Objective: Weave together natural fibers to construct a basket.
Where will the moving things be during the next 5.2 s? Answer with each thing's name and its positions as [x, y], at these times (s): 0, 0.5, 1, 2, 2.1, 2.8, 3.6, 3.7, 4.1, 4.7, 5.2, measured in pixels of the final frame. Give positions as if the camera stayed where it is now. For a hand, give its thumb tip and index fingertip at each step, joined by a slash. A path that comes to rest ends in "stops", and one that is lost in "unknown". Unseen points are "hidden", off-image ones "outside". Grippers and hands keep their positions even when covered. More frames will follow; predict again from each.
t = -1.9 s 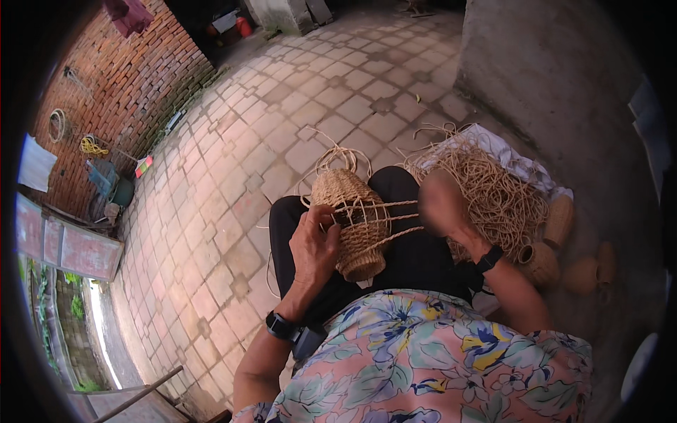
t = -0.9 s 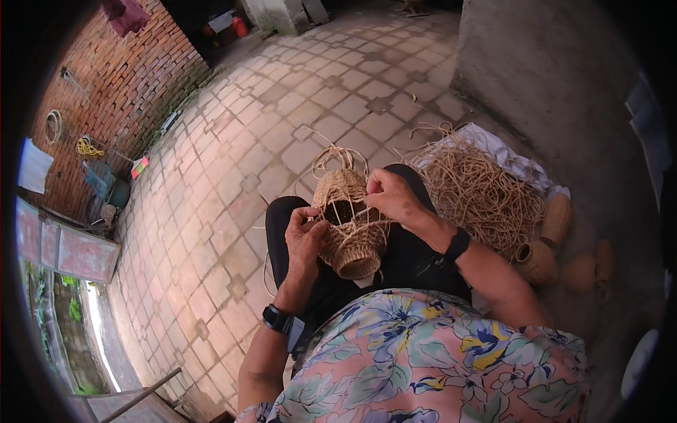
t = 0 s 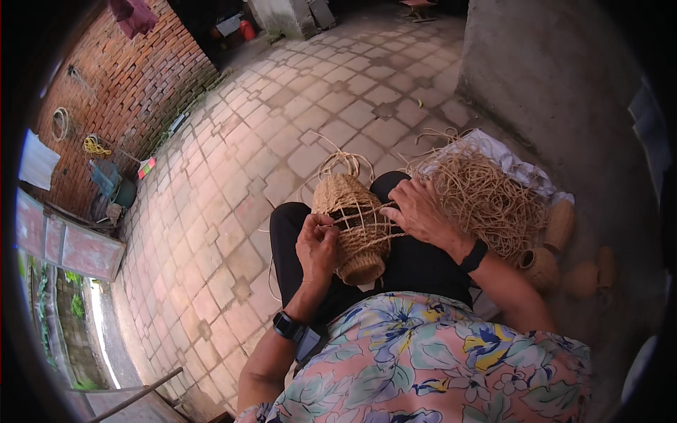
twisted fiber weaving strand: [376, 208] [389, 200] [417, 225] [415, 200] [422, 210] [401, 209] [394, 219] [390, 209] [370, 181] [371, 213] [354, 214]
left hand: [333, 229]/[328, 225] [333, 227]/[328, 225] [331, 229]/[324, 225] [329, 226]/[330, 224] [331, 229]/[332, 228] [348, 232]/[346, 222] [346, 230]/[344, 226] [348, 229]/[347, 225] [350, 228]/[347, 220] [346, 237]/[346, 228] [350, 234]/[354, 228]
right hand: [389, 210]/[397, 203] [409, 202]/[412, 181] [502, 194]/[504, 191] [499, 190]/[503, 181] [495, 187]/[497, 176] [466, 396]/[432, 384] [392, 224]/[383, 231] [395, 213]/[385, 217] [359, 212]/[359, 209] [380, 217]/[381, 203] [360, 222]/[347, 201]

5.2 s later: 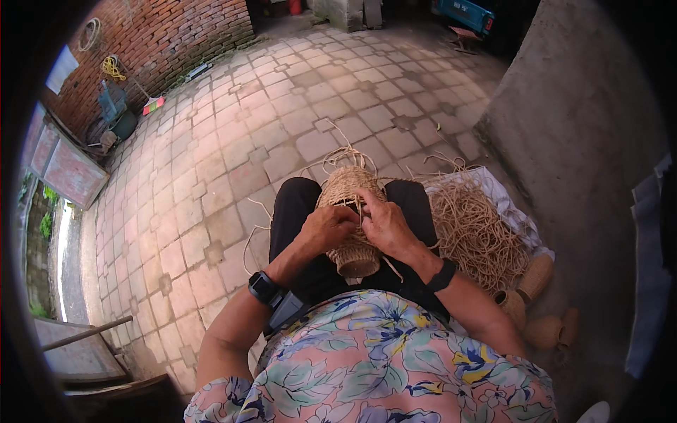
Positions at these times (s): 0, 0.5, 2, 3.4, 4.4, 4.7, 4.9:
partly woven straw basket: [352, 215] [351, 227] [355, 218] [351, 201] [351, 205] stops
twisted fiber weaving strand: [362, 207] [368, 214] [366, 206] [392, 208] [412, 217] [376, 207] [410, 217]
left hand: [353, 225]/[356, 221] [357, 192]/[350, 182] [349, 213]/[351, 196] [372, 217]/[375, 209] [356, 214]/[359, 207] stops
right hand: [366, 217]/[361, 193] [378, 219]/[373, 211] [374, 207]/[379, 197] [398, 210]/[404, 211] [450, 225]/[456, 224] [381, 213]/[391, 204] [459, 234]/[463, 235]

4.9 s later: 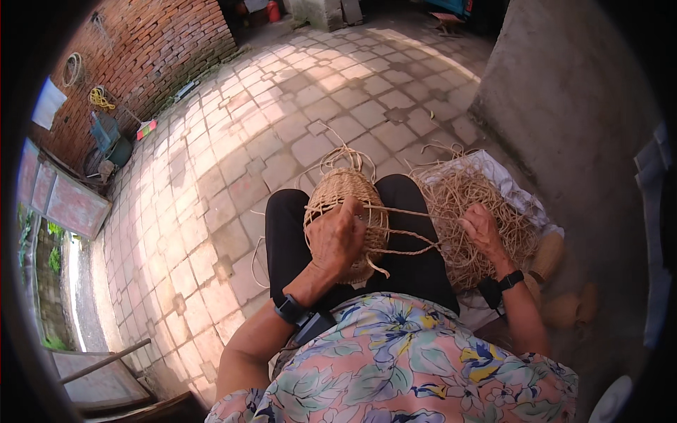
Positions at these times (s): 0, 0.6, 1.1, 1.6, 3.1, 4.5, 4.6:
twisted fiber weaving strand: [413, 213] [381, 213] [410, 237] [413, 161] [373, 210] [421, 212] [420, 213]
left hand: [355, 218]/[356, 211] [357, 219]/[357, 212] [352, 215]/[353, 206] [330, 224]/[331, 218] [335, 228]/[333, 220] [312, 231]/[310, 223] [313, 231]/[312, 223]
right hand: [464, 224]/[468, 224] [395, 217]/[406, 216] [531, 245]/[530, 245] [435, 188]/[431, 189] [386, 215]/[393, 214] [471, 210]/[473, 220] [481, 213]/[483, 223]

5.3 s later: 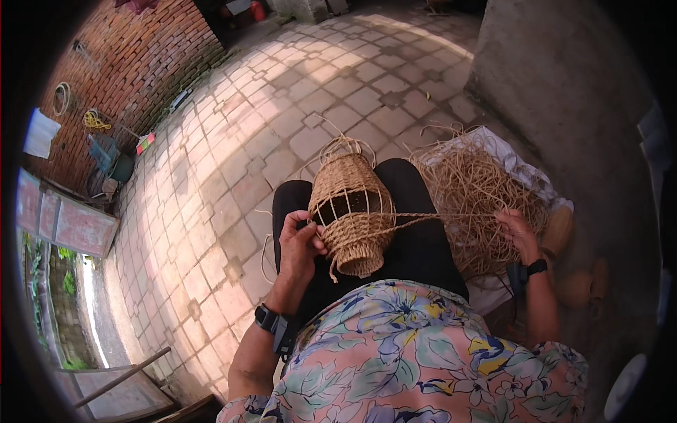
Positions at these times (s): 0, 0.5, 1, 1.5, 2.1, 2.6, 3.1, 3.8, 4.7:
partly woven straw basket: [352, 211] [354, 210] [356, 197] [345, 197] [348, 196] [350, 197] [353, 201] [353, 210] [353, 210]
twisted fiber weaving strand: [434, 215] [423, 211] [419, 187] [389, 164] [373, 208] [373, 229] [395, 235] [421, 215] [419, 213]
left hand: [312, 224]/[307, 215] [309, 207]/[305, 197] [328, 216]/[328, 205] [342, 225]/[349, 225] [342, 224]/[348, 227] [339, 225]/[346, 228] [330, 226]/[342, 230] [316, 230]/[326, 231] [318, 228]/[324, 230]
right hand: [496, 213]/[502, 221] [497, 202]/[494, 211] [480, 161]/[475, 158] [364, 203]/[369, 195] [381, 199]/[384, 190] [390, 202]/[395, 198] [385, 205]/[391, 209] [491, 189]/[491, 191] [461, 211]/[467, 218]

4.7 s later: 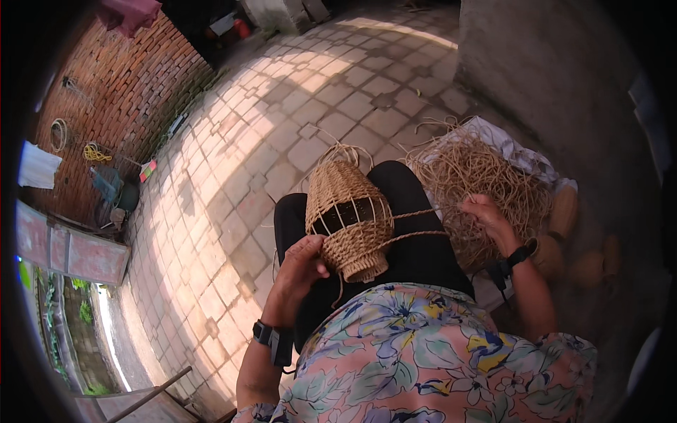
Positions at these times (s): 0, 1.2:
left hand: [316, 238]/[324, 240] [344, 219]/[348, 205]
right hand: [459, 206]/[466, 212] [457, 191]/[458, 198]

